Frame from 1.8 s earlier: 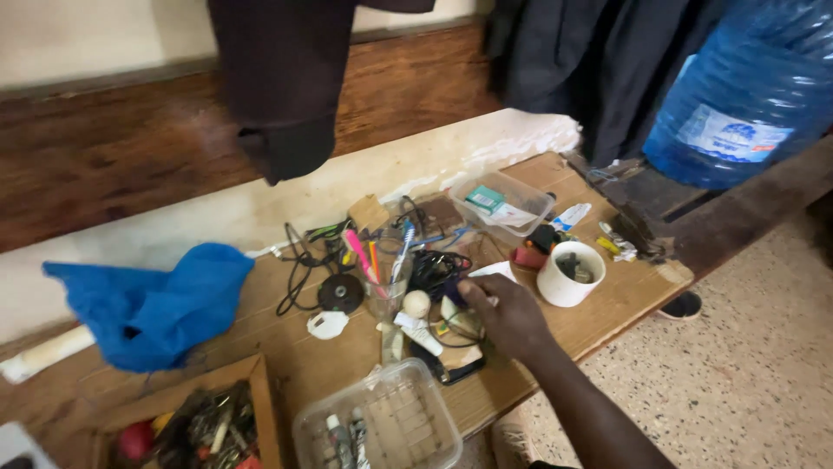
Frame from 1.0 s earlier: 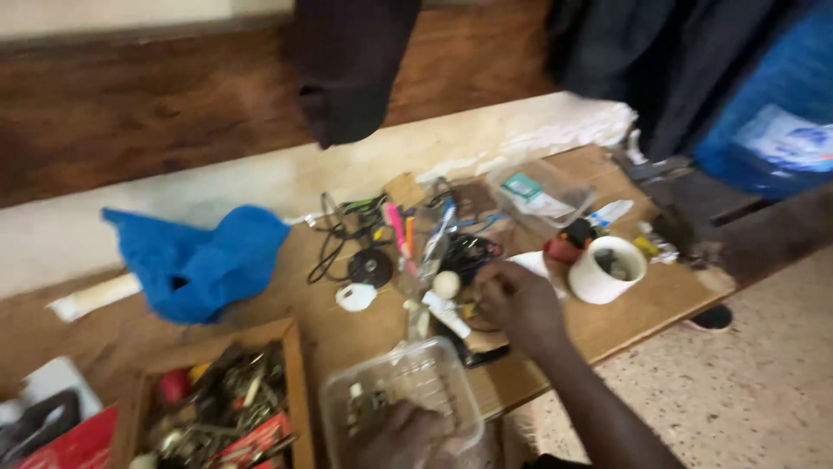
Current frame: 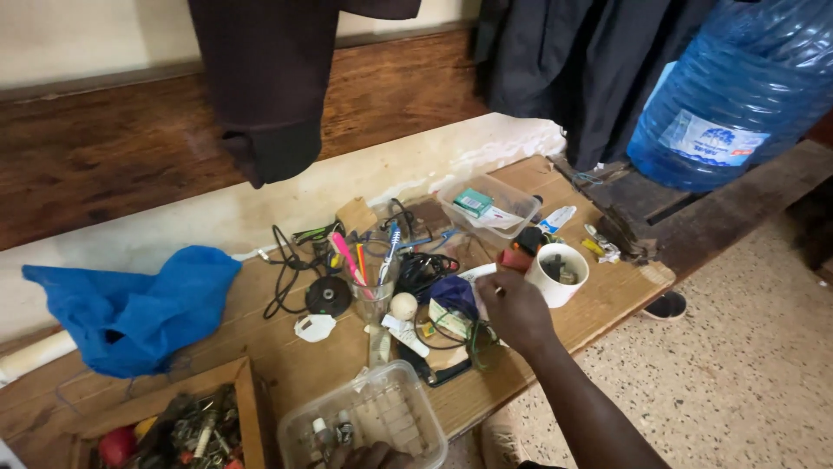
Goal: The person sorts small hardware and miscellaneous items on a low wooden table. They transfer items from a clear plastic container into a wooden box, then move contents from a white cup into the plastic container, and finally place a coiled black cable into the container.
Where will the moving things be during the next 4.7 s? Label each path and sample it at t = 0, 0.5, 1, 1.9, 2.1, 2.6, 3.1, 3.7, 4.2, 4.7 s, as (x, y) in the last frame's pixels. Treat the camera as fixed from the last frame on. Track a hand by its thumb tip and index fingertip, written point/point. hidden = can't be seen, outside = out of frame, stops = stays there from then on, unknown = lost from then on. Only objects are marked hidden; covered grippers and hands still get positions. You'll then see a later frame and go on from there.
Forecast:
brown paper bag: (446, 356) (446, 356) (442, 349) (376, 389) (368, 395) (369, 402) (387, 391) (398, 418) (406, 434) outside
right hand: (476, 283)/(478, 296) (475, 281)/(489, 274) (442, 378)/(425, 310) (392, 363)/(382, 347) (380, 356)/(374, 327) (405, 414)/(381, 355) (406, 347)/(393, 368) (398, 355)/(381, 373) (397, 371)/(386, 408) (412, 464)/(406, 445)

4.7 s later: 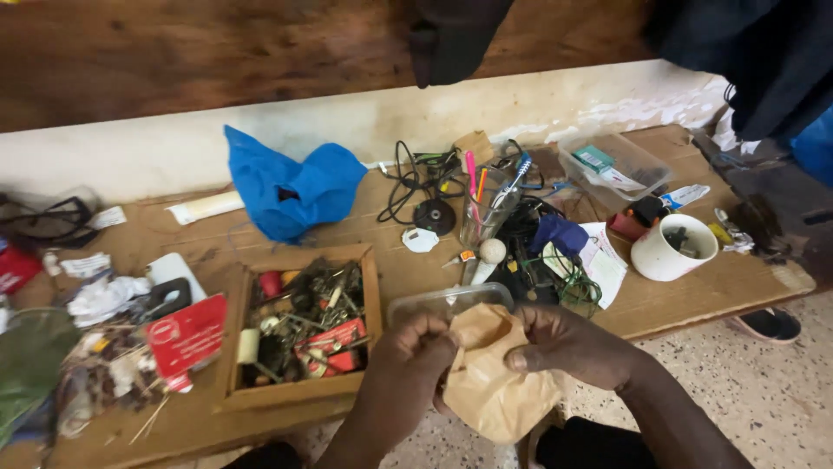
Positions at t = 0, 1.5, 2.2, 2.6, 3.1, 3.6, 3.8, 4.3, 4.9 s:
brown paper bag: (497, 374) outside outside outside outside outside outside (483, 355) (346, 165)
left hand: (454, 339)/(453, 353) outside outside outside outside outside outside (266, 265)/(270, 269) (248, 211)/(243, 211)
right hand: (511, 362)/(503, 348) outside outside outside outside outside outside (496, 379)/(498, 356) (345, 168)/(358, 168)

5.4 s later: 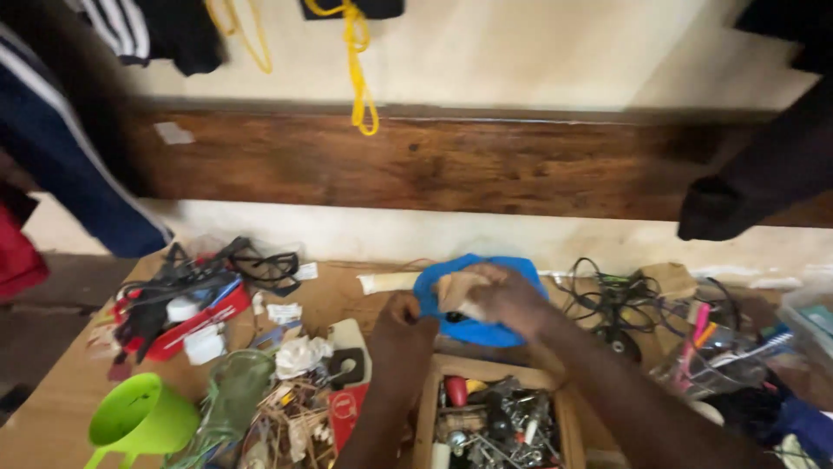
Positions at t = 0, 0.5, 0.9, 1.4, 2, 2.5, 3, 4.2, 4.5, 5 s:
brown paper bag: (463, 292) (475, 285) (498, 303) stops
blue fabric bag: (482, 302) (493, 282) (502, 308) stops
white glue tube: (694, 455) (694, 455) (694, 455) (694, 455) (694, 455) (694, 455) (674, 452) (671, 431) stops
left hand: (427, 326)/(408, 326) (444, 318)/(435, 313) (458, 317)/(453, 288) outside outside outside outside outside outside outside
right hand: (467, 294)/(455, 285) (483, 272)/(495, 269) (806, 389)/(780, 375) outside outside/(702, 453) (710, 464)/(687, 450) (691, 463)/(652, 438) outside outside outside

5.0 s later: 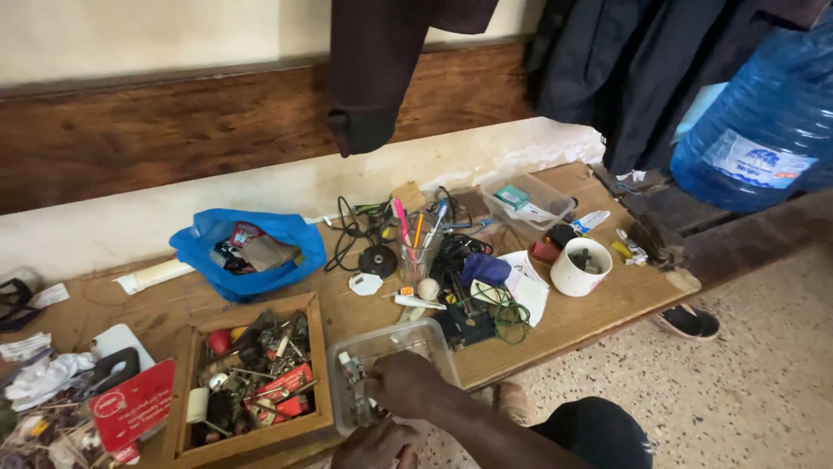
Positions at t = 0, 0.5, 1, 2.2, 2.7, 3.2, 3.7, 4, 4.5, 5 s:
coiled thick black cable: (457, 258) (457, 258) (457, 258) (457, 258) (459, 253) (454, 255) (473, 238) (492, 256) (408, 363) (411, 367)
small black rectangular block: hidden hidden (450, 337) (379, 363) stops
dark blue pouch: (485, 270) (485, 270) (485, 270) (485, 270) (503, 251) (520, 233) (531, 254) stops
left hand: (405, 445)/(412, 456) (411, 438)/(404, 395) (392, 430)/(389, 411) (396, 420)/(389, 399) (399, 405)/(390, 409) (425, 427)/(414, 391) (419, 415)/(409, 400) (411, 415)/(411, 401) (412, 424)/(405, 400) (431, 416)/(401, 378)
right hand: (361, 378)/(388, 392) (509, 307)/(507, 318) (446, 352)/(441, 328) (401, 350)/(397, 347) (480, 270)/(482, 251) (478, 260)/(465, 240) (479, 243)/(481, 248) (508, 260)/(500, 253) (422, 334)/(427, 332) (419, 351)/(437, 355)

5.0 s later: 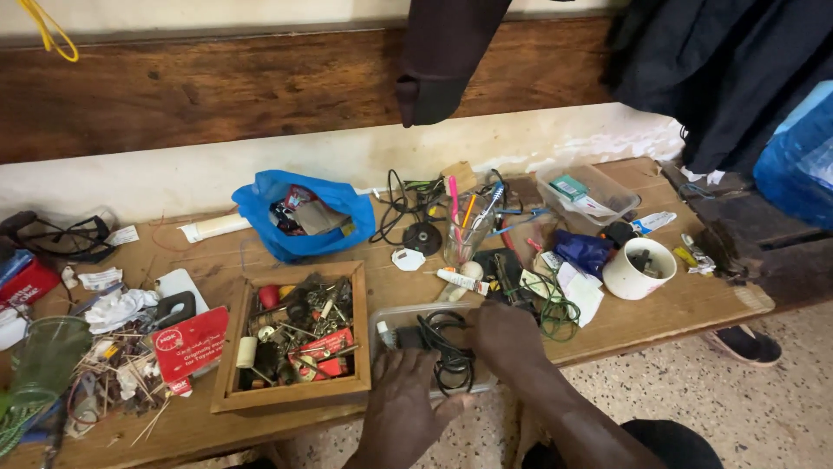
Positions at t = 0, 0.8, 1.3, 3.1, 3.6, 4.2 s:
thin black cable: (392, 207) (392, 207) (401, 173) (479, 458) (617, 428) outside
left hand: (463, 398)/(436, 357) (460, 389)/(440, 335) (449, 366)/(464, 343) outside (365, 446)/(380, 440) outside
right hand: (456, 333)/(473, 339) (413, 244)/(412, 244) (412, 143)/(406, 139) unknown

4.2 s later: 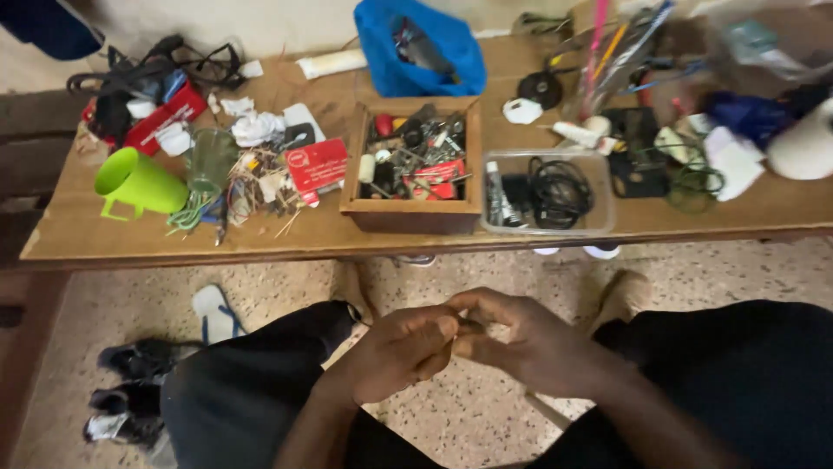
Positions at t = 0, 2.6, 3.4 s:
thin black cable: (458, 328) (587, 285) (527, 312)
left hand: (448, 320)/(463, 347) (409, 244)/(413, 301) (521, 320)/(521, 330)
right hand: (457, 342)/(441, 312) (599, 258)/(575, 273) (542, 270)/(536, 259)

